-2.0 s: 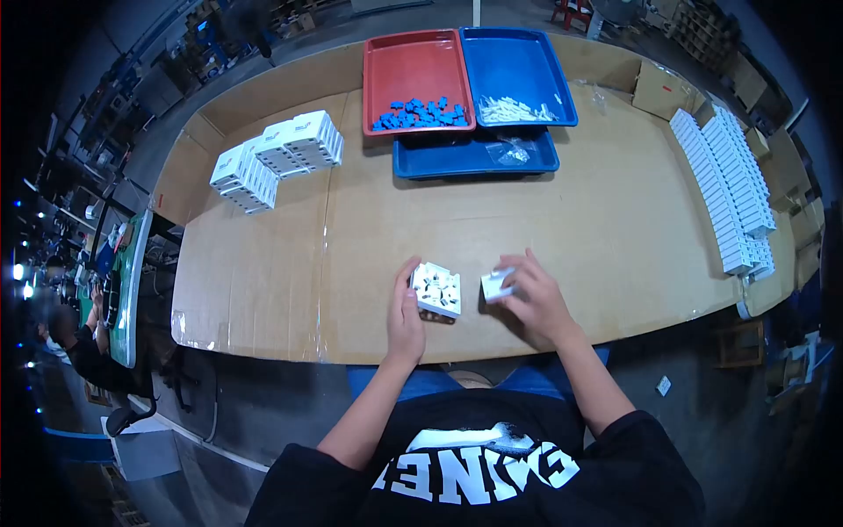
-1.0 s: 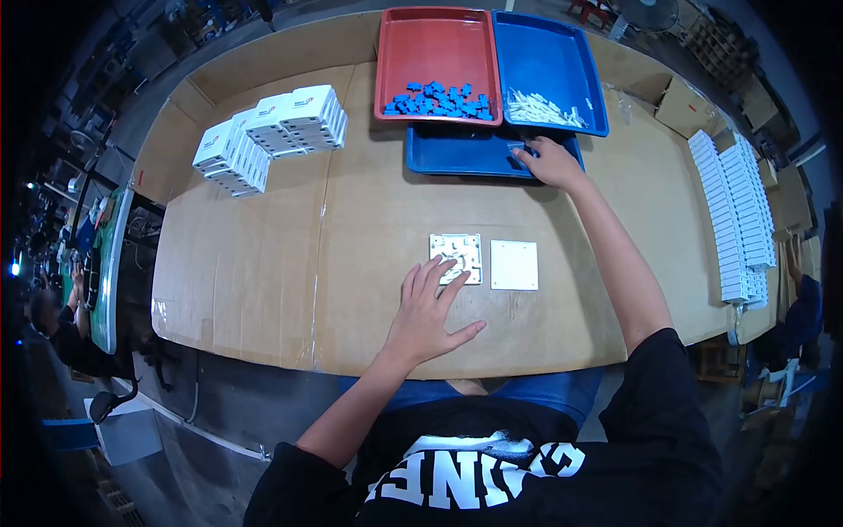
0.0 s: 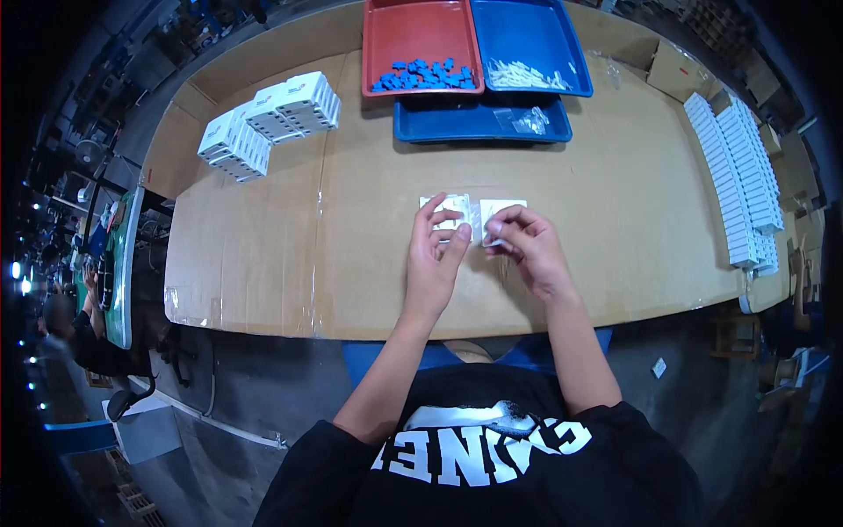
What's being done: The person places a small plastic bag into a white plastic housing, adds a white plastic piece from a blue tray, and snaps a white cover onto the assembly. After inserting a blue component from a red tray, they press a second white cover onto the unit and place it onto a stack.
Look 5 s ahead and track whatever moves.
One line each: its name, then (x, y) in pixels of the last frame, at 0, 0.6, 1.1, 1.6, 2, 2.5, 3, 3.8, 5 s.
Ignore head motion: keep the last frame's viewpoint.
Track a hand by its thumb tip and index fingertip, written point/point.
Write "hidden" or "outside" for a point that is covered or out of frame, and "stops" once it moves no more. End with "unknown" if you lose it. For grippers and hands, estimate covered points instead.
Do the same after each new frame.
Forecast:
small clear plastic bag: (470, 224) (474, 264) (478, 267) (478, 273) (474, 272) (497, 288) (482, 283) (474, 268) (483, 280)
left hand: (464, 224)/(457, 207) (469, 247)/(475, 243) (480, 260)/(479, 247) (498, 289)/(489, 247) (493, 286)/(485, 254) (497, 286)/(504, 285) (469, 258)/(502, 273) (459, 244)/(497, 256) (472, 257)/(499, 272)
right hand: (498, 223)/(495, 220) (492, 262)/(486, 260) (495, 265)/(492, 260) (492, 265)/(487, 259) (498, 261)/(496, 253) (509, 268)/(474, 258) (550, 179)/(541, 194) (574, 79)/(572, 75) (508, 263)/(506, 255)

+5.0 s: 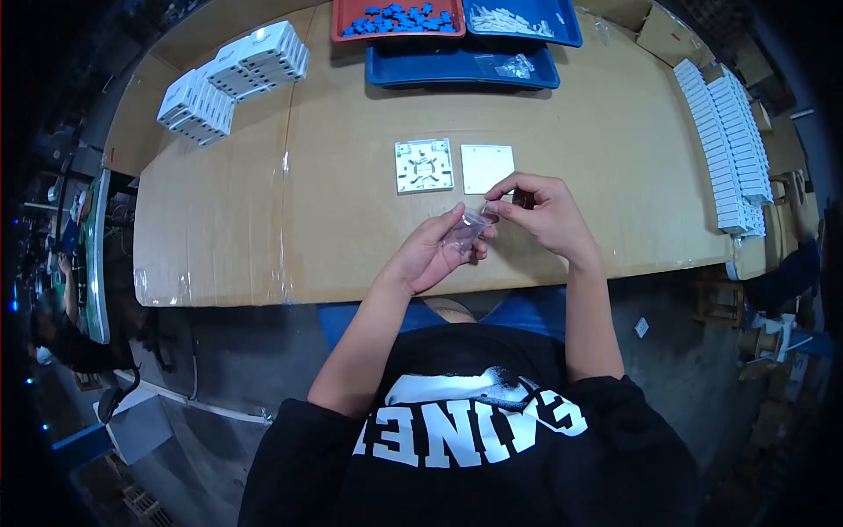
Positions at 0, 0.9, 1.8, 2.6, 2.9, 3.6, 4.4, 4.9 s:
white plastic wall anchor: hidden hidden hidden hidden outside (495, 187) (469, 236) (468, 239)
right hand: (496, 209)/(494, 200) (457, 210)/(454, 229) (513, 96)/(499, 106) (563, 23)/(561, 22) outside (504, 184)/(499, 177) (482, 231)/(476, 232) (484, 237)/(476, 227)

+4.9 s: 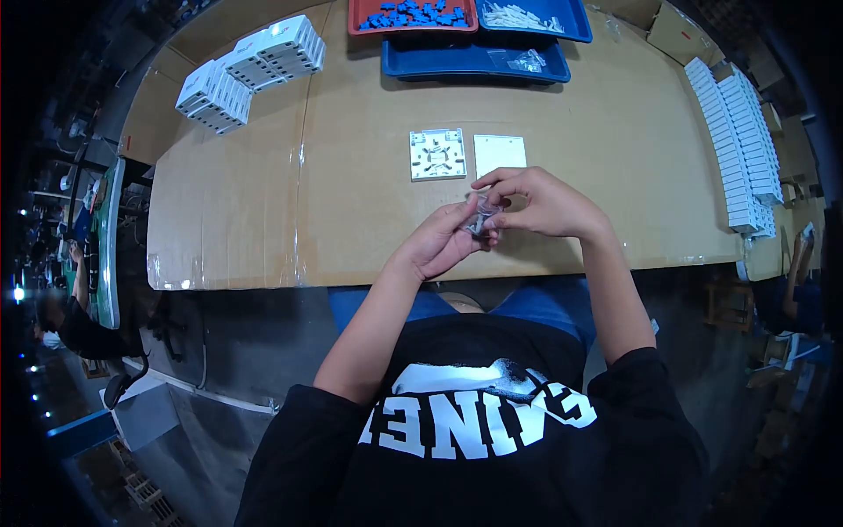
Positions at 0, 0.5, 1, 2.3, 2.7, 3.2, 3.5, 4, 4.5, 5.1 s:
small metal screw: hidden hidden hidden hidden hidden outside (529, 142) (500, 200) hidden hidden
right hand: (495, 221)/(488, 211) (490, 208)/(488, 211) (467, 211)/(472, 230) (570, 28)/(569, 25) (562, 26)/(566, 23) outside (537, 146)/(528, 139) (507, 197)/(505, 192) (490, 211)/(480, 207) (488, 192)/(479, 198)

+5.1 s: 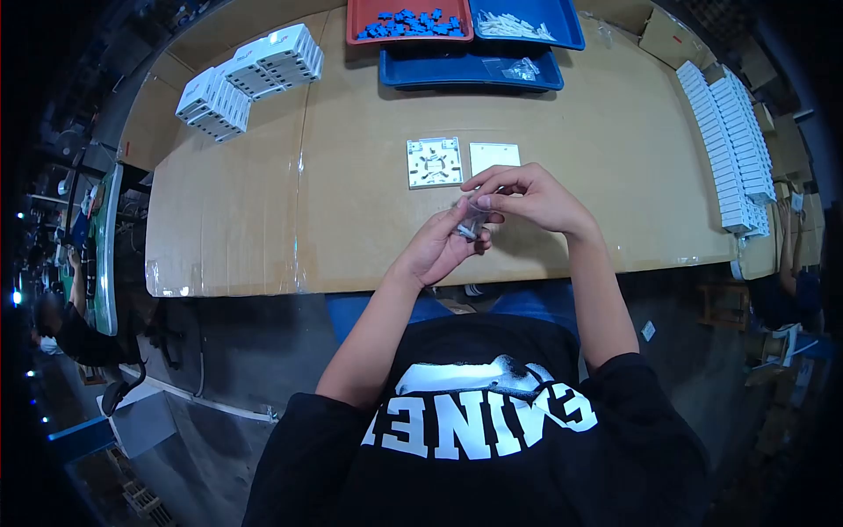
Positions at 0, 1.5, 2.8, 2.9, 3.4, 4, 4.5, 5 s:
white plastic wall anchor: hidden hidden outside outside (526, 125) (483, 200) (471, 224) hidden
right hand: (484, 199)/(476, 205) (505, 139)/(493, 144) outside outside (531, 134)/(521, 125) (496, 198)/(490, 193) (487, 213)/(476, 212) (477, 200)/(470, 210)

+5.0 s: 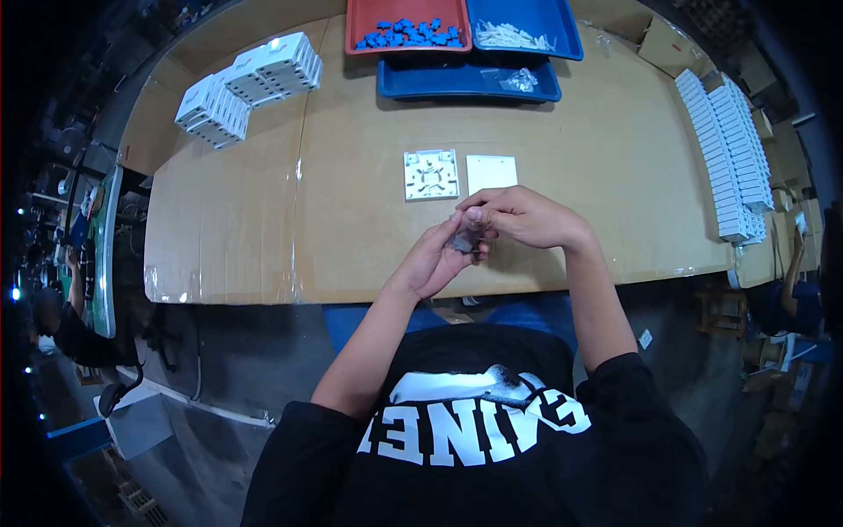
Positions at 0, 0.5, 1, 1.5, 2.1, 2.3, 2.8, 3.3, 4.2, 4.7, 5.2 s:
small clear plastic bag: (466, 237) (465, 235) (470, 235) (489, 250) (507, 288) (500, 183) (490, 208) (491, 217) (504, 217) (497, 209) (490, 200)
thin white plastic stick: hidden hidden hidden hidden (562, 57) (568, 95) (515, 178) (496, 202) hidden hidden hidden
left hand: (456, 213)/(484, 217) (451, 211)/(486, 217) (462, 217)/(491, 216) (489, 238)/(508, 235) (501, 272)/(529, 281) (475, 157)/(516, 161) (464, 178)/(509, 184) (477, 190)/(508, 199) (491, 202)/(510, 211) (488, 205)/(496, 207) (478, 192)/(477, 183)
right hand: (472, 214)/(465, 224) (497, 158)/(485, 155) (561, 46)/(559, 42) (557, 46)/(555, 45) (582, 63)/(575, 61) (588, 104)/(585, 94) (538, 168)/(537, 157) (515, 202)/(511, 196) (516, 218)/(515, 210) (501, 196)/(504, 172) (506, 192)/(504, 174)

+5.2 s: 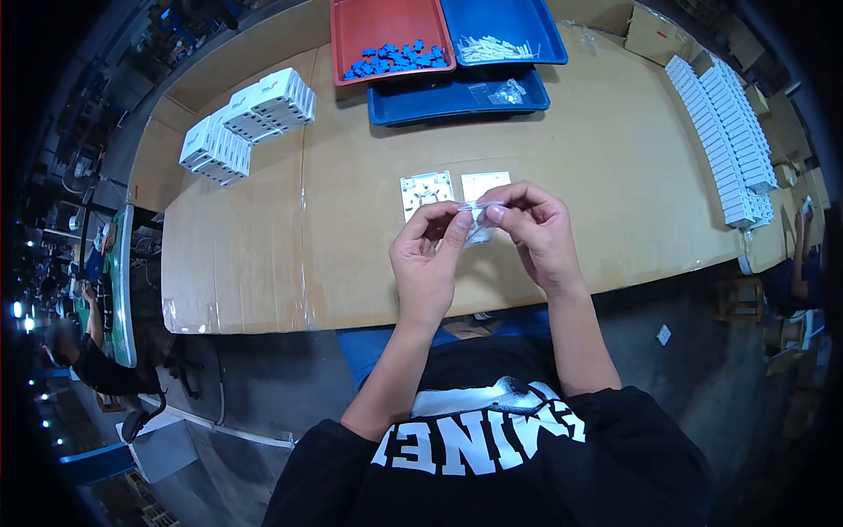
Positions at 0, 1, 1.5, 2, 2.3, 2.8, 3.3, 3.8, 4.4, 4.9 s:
small clear plastic bag: (478, 223) (479, 222) (481, 225) (473, 229) (482, 230) (488, 240) (486, 250) (480, 241) (473, 241) (472, 244)
left hand: (465, 217)/(464, 207) (461, 213)/(458, 205) (464, 217)/(462, 209) (459, 220)/(455, 216) (470, 226)/(465, 216) (478, 232)/(473, 225) (477, 237)/(481, 230) (462, 224)/(469, 221) (459, 226)/(470, 223) (467, 231)/(471, 224)
right hand: (493, 213)/(490, 195) (501, 213)/(495, 203) (503, 211)/(496, 201) (486, 222)/(483, 213) (491, 221)/(488, 212) (487, 228)/(484, 223) (500, 240)/(501, 237) (501, 221)/(489, 215) (502, 230)/(490, 234) (495, 227)/(487, 225)

